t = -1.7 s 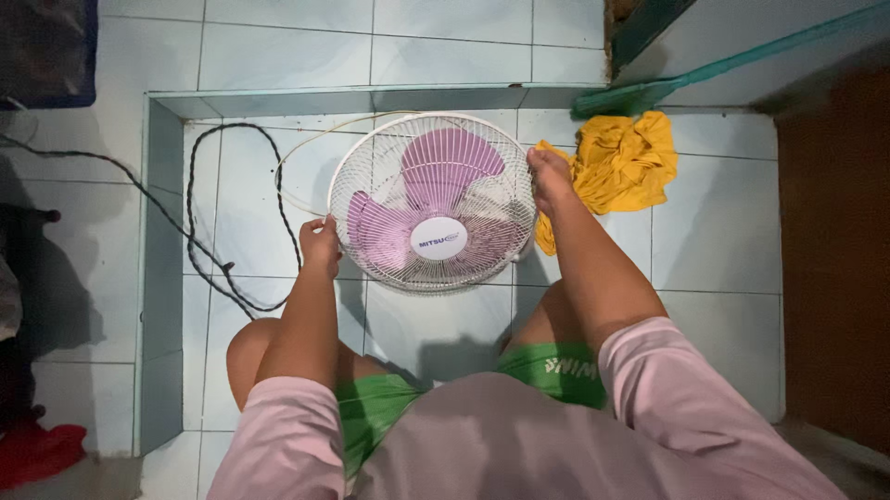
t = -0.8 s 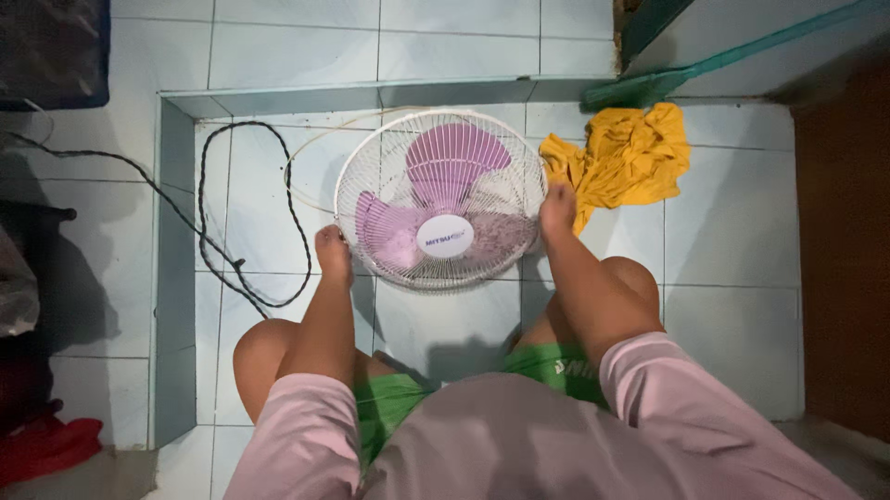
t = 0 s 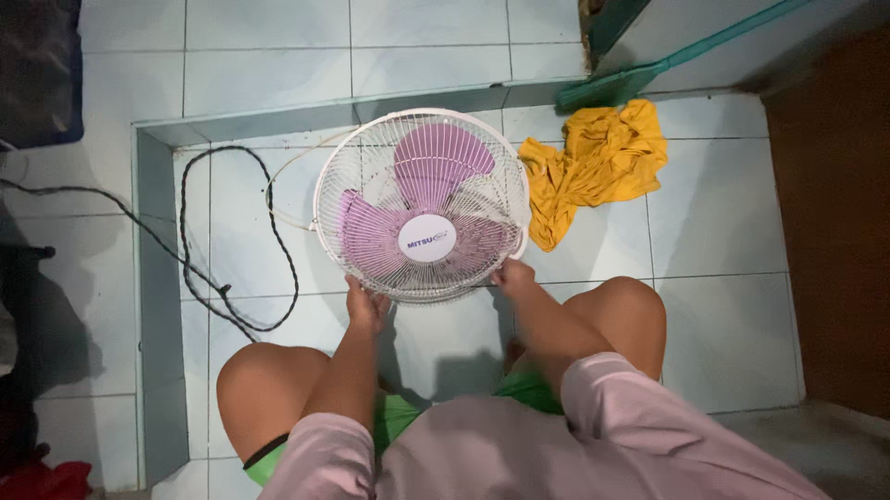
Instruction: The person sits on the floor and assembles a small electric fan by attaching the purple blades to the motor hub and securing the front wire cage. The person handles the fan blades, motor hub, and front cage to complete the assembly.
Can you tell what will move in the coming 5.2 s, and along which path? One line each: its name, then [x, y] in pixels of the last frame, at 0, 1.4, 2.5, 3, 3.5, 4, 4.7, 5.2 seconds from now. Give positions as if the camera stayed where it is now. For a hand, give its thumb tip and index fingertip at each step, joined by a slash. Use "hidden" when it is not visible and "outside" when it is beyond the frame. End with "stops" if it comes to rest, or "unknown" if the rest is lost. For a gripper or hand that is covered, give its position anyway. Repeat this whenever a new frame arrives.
white wire front cage with logo disc: [424, 212] [171, 168] [272, 283] [288, 279] stops
purple three-blade fan propeller: [427, 218] [427, 218] [432, 228] [439, 229] stops
white fan motor body with rear cage: [426, 206] [426, 206] [426, 206] [426, 206] [426, 206] [426, 206] [439, 221] [433, 219]
small white blade cap: hidden [428, 238] [429, 232] [441, 231] stops
left hand: [347, 275]/[366, 273] [136, 288]/[61, 315] [335, 310]/[322, 306] [404, 224]/[399, 206] [399, 231]/[404, 230] [400, 241]/[405, 237] [406, 244]/[411, 242] [409, 246]/[415, 244]
right hand: [502, 251]/[497, 252] [416, 185]/[425, 148] [429, 231]/[440, 204] [435, 232]/[460, 221] [438, 232]/[455, 228] [438, 238]/[451, 227] [439, 232]/[453, 228] [445, 236]/[454, 225]

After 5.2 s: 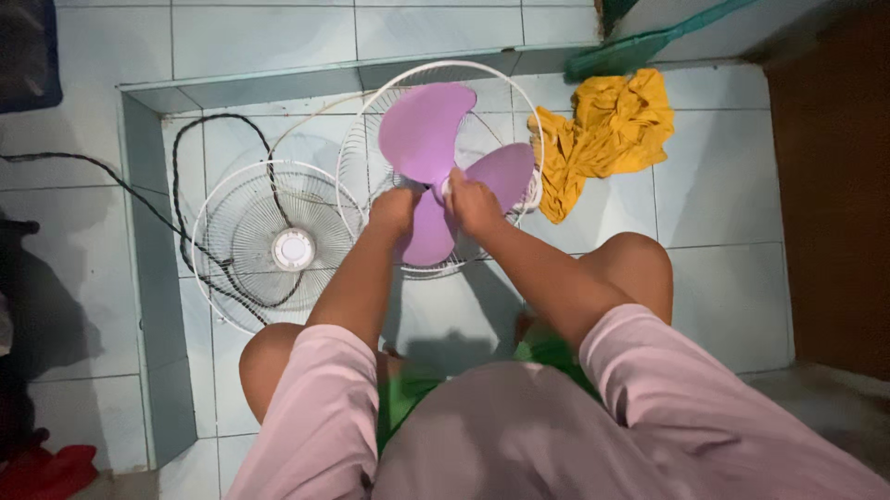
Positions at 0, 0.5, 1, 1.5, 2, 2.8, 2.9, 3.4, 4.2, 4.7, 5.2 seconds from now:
purple three-blade fan propeller: [444, 186] [455, 183] [455, 184] [458, 184] [460, 185] [457, 185] [456, 185] [462, 186] [465, 193] [463, 202] [459, 199]
white fan motor body with rear cage: [439, 175] [442, 175] [442, 176] [445, 177] [447, 178] [447, 179] [447, 178] [454, 181] [453, 184] [454, 189] [446, 184]
small white blade cap: [448, 187] [461, 186] [462, 186] [461, 186] [469, 184] [489, 181] [490, 188] hidden hidden hidden hidden
left hand: [412, 208]/[418, 206] [416, 214]/[423, 210] [423, 220]/[427, 211] [422, 220]/[427, 210] [424, 221]/[428, 203] [463, 188]/[430, 173] [462, 190]/[433, 178] [460, 192]/[435, 187] [466, 203]/[449, 194] [428, 196]/[430, 187] [449, 190]/[444, 173]
right hand: [449, 196]/[457, 184] [463, 183]/[473, 184] [446, 234]/[457, 236] [460, 204]/[481, 176] [466, 190]/[474, 174] [485, 175]/[479, 178] [481, 189]/[478, 179] [464, 192]/[456, 164] [462, 205]/[451, 175] [468, 215]/[454, 185] [464, 212]/[449, 184]

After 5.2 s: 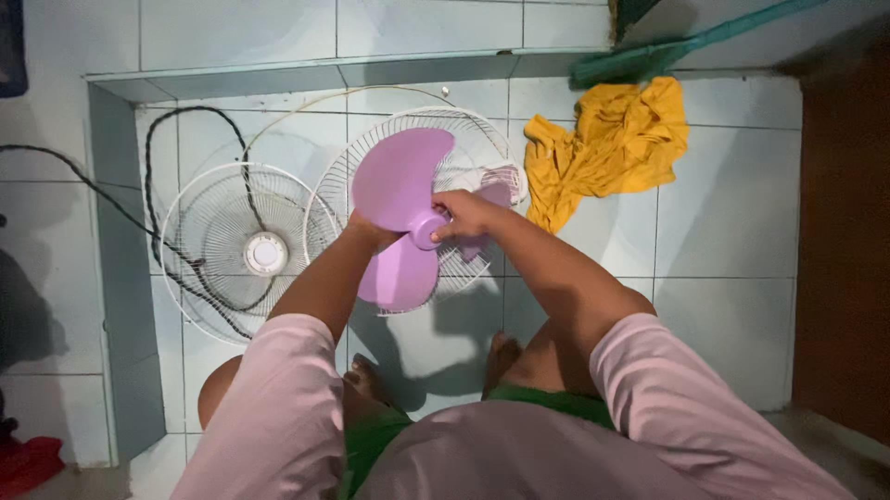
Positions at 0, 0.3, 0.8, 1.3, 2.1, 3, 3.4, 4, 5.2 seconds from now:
purple three-blade fan propeller: [428, 229] [430, 230] [428, 232] [432, 242] [429, 261] [435, 261] [437, 255] [435, 256] [420, 273]
white fan motor body with rear cage: [414, 212] [415, 215] [412, 216] [417, 224] [412, 260] [416, 266] [414, 264] [413, 265] [405, 269]
small white blade cap: hidden hidden [471, 224] [394, 236] [259, 257] stops
left hand: [421, 215]/[417, 197] [424, 217]/[421, 196] [414, 219]/[409, 201] [318, 287]/[317, 281] [342, 264]/[319, 230] [325, 252]/[320, 239] [337, 257]/[314, 242] [342, 260]/[363, 259] [349, 241]/[381, 242]
right hand: [436, 240]/[423, 208] [440, 243]/[428, 214] [446, 225]/[453, 200] [382, 299]/[379, 281] [409, 266]/[438, 236] [419, 278]/[438, 242] [423, 272]/[438, 237] [421, 274]/[438, 235] [414, 294]/[424, 250]

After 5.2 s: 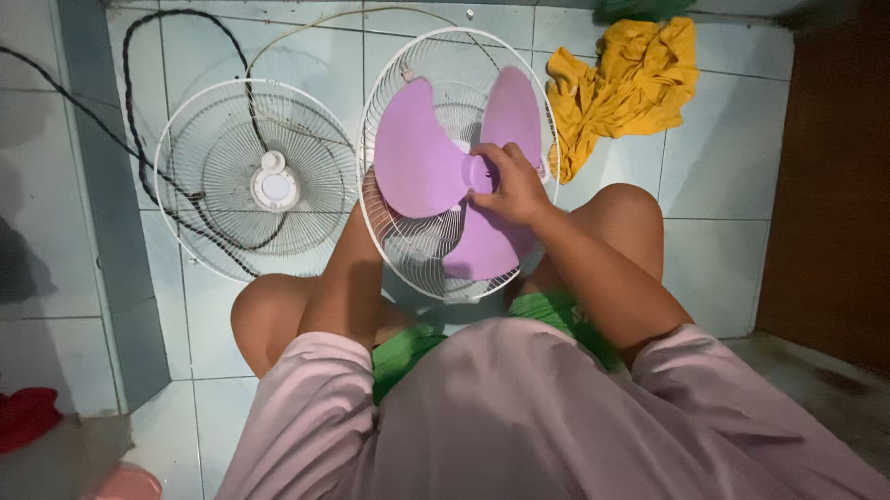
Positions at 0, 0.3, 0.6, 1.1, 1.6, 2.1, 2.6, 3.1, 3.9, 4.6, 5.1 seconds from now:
purple three-blade fan propeller: [478, 172] [481, 166] [480, 170] [473, 178] [475, 181] [481, 185] [497, 106] [521, 36] [484, 101] [275, 160] [232, 196]
white fan motor body with rear cage: [453, 172] [451, 178] [452, 176] [448, 175] [447, 171] [448, 166] [444, 169] [459, 156] [441, 127] stops
left hand: [386, 144]/[417, 149] [384, 143]/[416, 148] [381, 143]/[416, 148] [372, 146]/[411, 150] [366, 145]/[407, 149] [363, 145]/[407, 150] [357, 142]/[403, 147] [362, 143]/[412, 146] [335, 164]/[369, 164] [306, 184]/[258, 142] [259, 201]/[227, 183]
right hand: [468, 196]/[480, 149] [463, 200]/[479, 147] [470, 194]/[476, 143] [473, 208]/[460, 162] [481, 211]/[460, 170] [478, 208]/[466, 162] [485, 137]/[499, 75] outside/[510, 38] [514, 75]/[482, 118] [279, 120]/[263, 144] [445, 151]/[447, 129]

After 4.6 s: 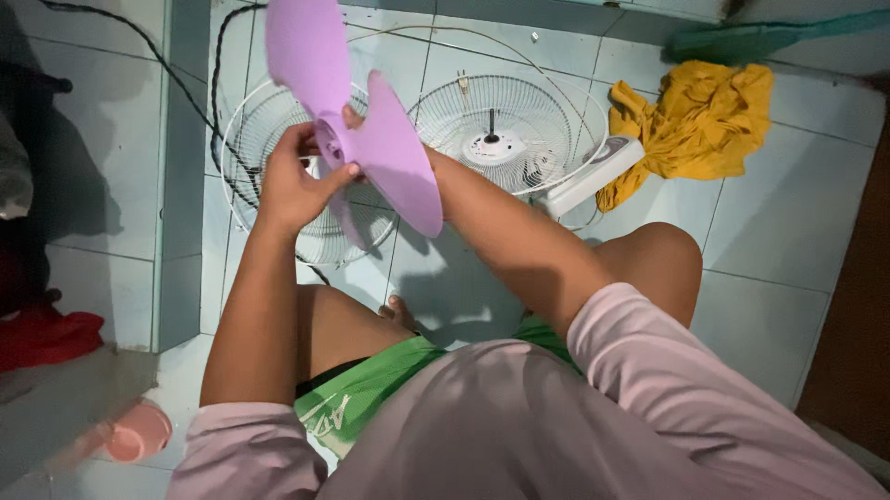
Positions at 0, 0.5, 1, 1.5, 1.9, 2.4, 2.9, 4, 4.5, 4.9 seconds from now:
purple three-blade fan propeller: [335, 143] [287, 175] [304, 178] [328, 163] [323, 183] stops
white fan motor body with rear cage: [491, 147] [491, 147] [491, 147] [491, 147] [491, 147] [492, 154] [496, 163] [505, 163] [486, 173] [494, 173]
left hand: [359, 169]/[323, 124] [311, 183]/[286, 162] [324, 180]/[303, 171] [355, 133]/[334, 118] [429, 128]/[383, 103] [408, 175]/[392, 158] [407, 164]/[389, 141] [505, 166]/[501, 141] [407, 122]/[360, 100] [392, 142]/[382, 134]
right hand: [345, 108]/[326, 128] [493, 161]/[498, 141] [502, 181]/[506, 164] [504, 158]/[509, 137] [508, 142]/[518, 99] [495, 205]/[494, 181] [478, 240]/[476, 222] [484, 237]/[480, 230] [467, 255]/[461, 246] [489, 234]/[490, 234]

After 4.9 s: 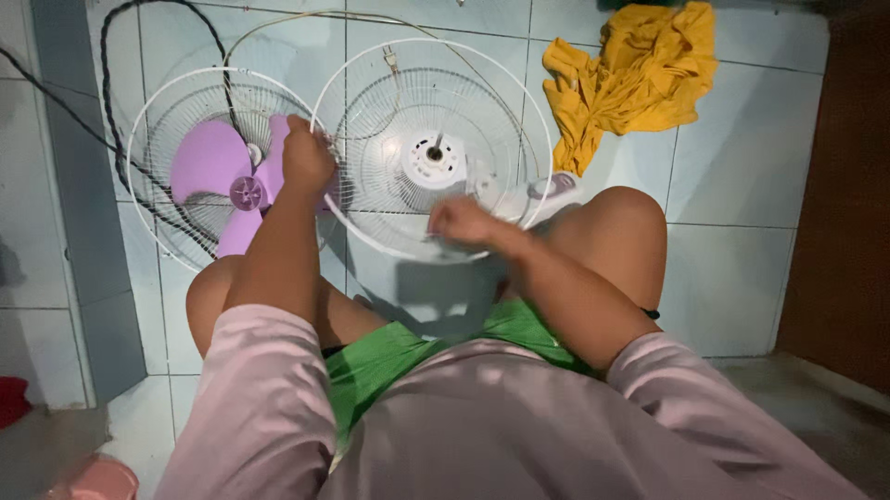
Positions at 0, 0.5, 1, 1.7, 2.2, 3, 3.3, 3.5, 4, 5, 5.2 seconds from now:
white fan motor body with rear cage: [435, 160] [439, 155] [445, 163] [448, 168] [446, 174] [443, 182] [443, 174] [445, 173] [444, 163] [445, 174] [446, 175]
small black lock nut: [435, 154] [447, 155] [451, 166] [453, 167] [449, 178] [447, 183] [449, 174] [449, 175] [451, 165] [449, 178] hidden
left hand: [318, 140]/[306, 133] [329, 97]/[319, 89] [346, 88]/[336, 81] [346, 96]/[334, 88] [340, 104]/[330, 94] [337, 164]/[334, 147] [333, 164]/[335, 148] [336, 164]/[335, 149] [332, 159]/[330, 141] [339, 149]/[341, 134] [342, 149]/[343, 134]
right hand: [434, 226]/[436, 226] [437, 168]/[441, 140] [443, 178]/[446, 151] [452, 190]/[435, 180] [435, 190]/[450, 155] [435, 189]/[450, 177] [432, 182]/[456, 170] [433, 181]/[457, 165] [437, 185]/[449, 153] [443, 189]/[449, 167] [441, 203]/[437, 195]

